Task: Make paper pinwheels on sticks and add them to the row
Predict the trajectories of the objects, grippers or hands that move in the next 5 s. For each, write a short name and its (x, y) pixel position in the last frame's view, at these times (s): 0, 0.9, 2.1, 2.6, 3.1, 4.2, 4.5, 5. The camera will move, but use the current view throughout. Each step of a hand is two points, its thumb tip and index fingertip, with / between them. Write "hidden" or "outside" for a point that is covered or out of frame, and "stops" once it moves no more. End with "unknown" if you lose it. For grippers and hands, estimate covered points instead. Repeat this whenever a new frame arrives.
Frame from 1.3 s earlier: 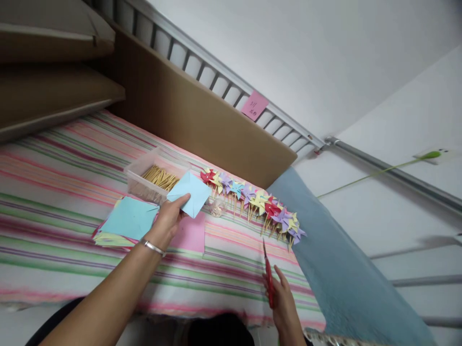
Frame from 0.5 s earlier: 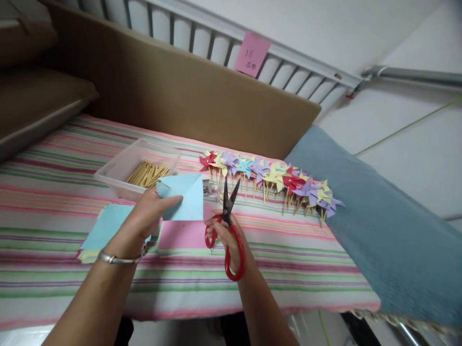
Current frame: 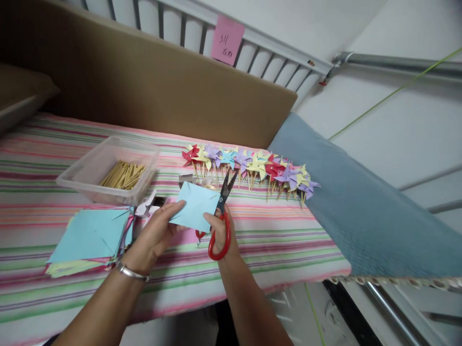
light blue paper square: (195, 207) (142, 182) (143, 182) (142, 183) (140, 181) (199, 206) (184, 198) (145, 184)
red-handled scissors: (219, 215) (177, 247) (176, 246) (176, 246) (175, 248) (223, 218) (214, 219) (185, 243)
left hand: (188, 203)/(191, 203) (141, 182)/(137, 180) (143, 181)/(140, 184) (142, 182)/(137, 185) (139, 182)/(133, 186) (194, 205)/(195, 205) (188, 202)/(183, 196) (149, 187)/(146, 186)
right hand: (205, 214)/(209, 203) (161, 248)/(162, 241) (157, 250)/(161, 248) (157, 249)/(161, 248) (160, 254)/(161, 250) (209, 215)/(214, 205) (199, 219)/(205, 206) (169, 246)/(168, 242)

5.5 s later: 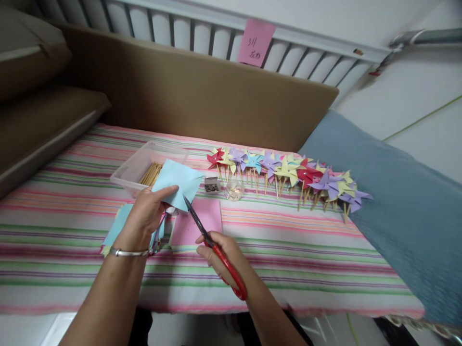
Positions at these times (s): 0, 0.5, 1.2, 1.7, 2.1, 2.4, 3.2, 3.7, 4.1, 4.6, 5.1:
light blue paper square: (178, 185) (181, 186) (182, 185) (178, 184) (179, 186) (214, 224) (180, 191) (173, 192) (177, 195) stops
red-handled scissors: (212, 244) (212, 243) (213, 243) (212, 245) (233, 230) (249, 223) (229, 236) (215, 245) stops
left hand: (181, 187)/(178, 184) (183, 188)/(180, 188) (183, 188)/(179, 187) (181, 186)/(177, 185) (180, 190)/(178, 188) (214, 222)/(210, 223) (185, 188)/(180, 185) (178, 190)/(174, 187) (180, 194)/(178, 192) stops
right hand: (197, 248)/(197, 246) (197, 247)/(197, 244) (196, 246)/(197, 245) (195, 247)/(196, 246) (219, 232)/(220, 218) (232, 224)/(236, 211) (215, 236)/(214, 221) (203, 251)/(201, 246) (205, 253)/(202, 250) (202, 253)/(202, 249) (201, 253)/(202, 250)

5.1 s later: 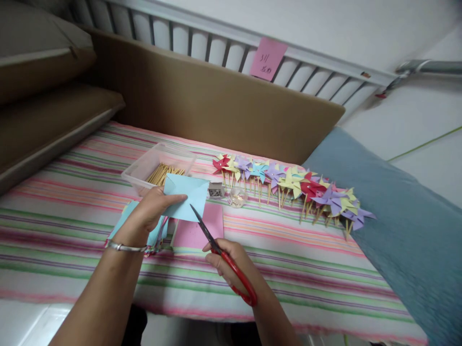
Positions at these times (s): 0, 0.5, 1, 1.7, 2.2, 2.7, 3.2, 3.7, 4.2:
light blue paper square: (186, 197) (185, 197) (181, 194) (218, 241) (225, 217) (188, 193) (187, 194) (191, 197) (191, 197)
red-handled scissors: (219, 252) (219, 252) (231, 252) (247, 234) (255, 231) (228, 247) (226, 251) stops
left hand: (189, 196)/(187, 194) (189, 196)/(186, 193) (185, 193)/(183, 189) (221, 236)/(222, 237) (231, 218)/(228, 211) (195, 193)/(190, 189) (194, 196)/(188, 194) (196, 199)/(191, 197) (196, 199)/(189, 198)
right hand: (204, 255)/(204, 253) (203, 257)/(204, 254) (224, 261)/(217, 248) (234, 238)/(234, 223) (242, 226)/(247, 218) (217, 249)/(213, 239) (213, 255)/(210, 249) stops

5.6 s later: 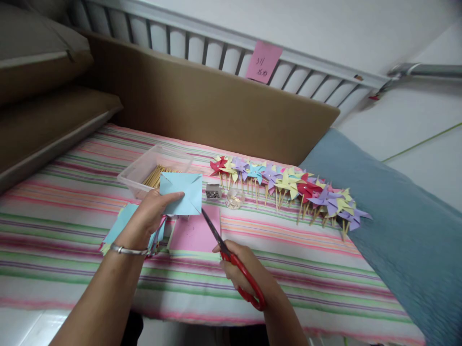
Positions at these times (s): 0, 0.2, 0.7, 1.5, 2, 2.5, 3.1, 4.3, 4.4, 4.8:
light blue paper square: (181, 194) (184, 195) (217, 243) (222, 215) (215, 214) (186, 198) stops
red-handled scissors: (228, 256) (236, 243) (251, 233) (255, 234) (249, 233) (222, 250) (218, 254) stops
left hand: (187, 194)/(184, 188) (189, 196)/(187, 189) (220, 241)/(221, 240) (230, 217)/(225, 206) (221, 214)/(217, 205) (190, 198)/(186, 194) (186, 199)/(183, 194) (188, 204)/(187, 198) stops
right hand: (223, 263)/(214, 252) (224, 250)/(221, 231) (236, 237)/(238, 220) (242, 228)/(247, 219) (236, 229)/(240, 220) (208, 254)/(206, 245) (204, 258)/(203, 252) stops

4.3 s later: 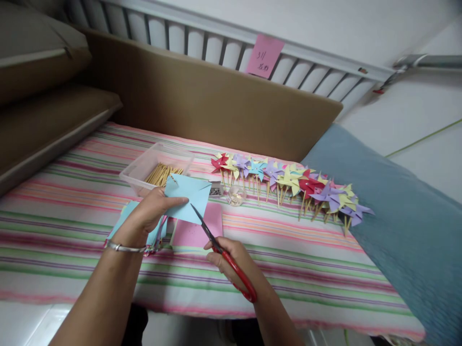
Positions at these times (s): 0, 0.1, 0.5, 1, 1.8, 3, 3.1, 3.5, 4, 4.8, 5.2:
light blue paper square: (187, 198) (187, 198) (186, 197) (187, 198) (187, 198) (180, 186) (180, 185) (188, 184) (193, 185) stops
red-handled scissors: (219, 250) (219, 250) (220, 249) (220, 249) (220, 250) (232, 243) (233, 241) (214, 249) (212, 248) (215, 245) (215, 245)
left hand: (190, 201)/(189, 196) (190, 201)/(188, 195) (190, 198)/(186, 198) (191, 198)/(187, 197) (188, 195)/(185, 199) (179, 184)/(177, 182) (180, 182)/(177, 179) (188, 186)/(183, 180) (193, 186)/(187, 184) (199, 187)/(193, 187) (199, 187)/(192, 188)
right hand: (205, 255)/(206, 251) (205, 256)/(206, 252) (206, 255)/(206, 250) (206, 255)/(206, 251) (205, 255)/(206, 252) (224, 250)/(217, 235) (223, 248)/(219, 230) (206, 247)/(200, 245) (204, 245)/(199, 248) (203, 239)/(200, 238) (202, 239)/(200, 239)

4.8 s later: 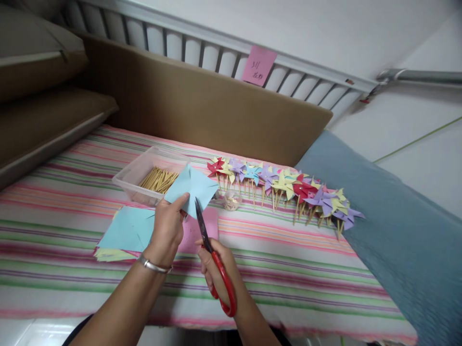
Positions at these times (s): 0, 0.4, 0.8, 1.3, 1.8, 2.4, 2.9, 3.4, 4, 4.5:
light blue paper square: (192, 189) (191, 190) (191, 190) (190, 190) (177, 185) (210, 226) (219, 237) (224, 227) (210, 210) (189, 203)
red-handled scissors: (210, 252) (210, 252) (210, 251) (209, 251) (209, 260) (249, 233) (248, 232) (256, 230) (242, 234) (221, 254)
left hand: (194, 192)/(188, 192) (194, 192)/(187, 192) (192, 192)/(187, 191) (192, 192)/(186, 192) (175, 185)/(171, 182) (212, 221)/(209, 218) (223, 232)/(222, 228) (215, 209)/(215, 210) (214, 208)/(208, 202) (192, 201)/(189, 198)
right hand: (197, 245)/(195, 244) (197, 246)/(195, 245) (196, 247)/(195, 247) (195, 247)/(195, 249) (203, 267)/(194, 248) (238, 228)/(240, 218) (233, 236)/(237, 218) (241, 229)/(246, 217) (229, 231)/(235, 219) (209, 255)/(205, 249)

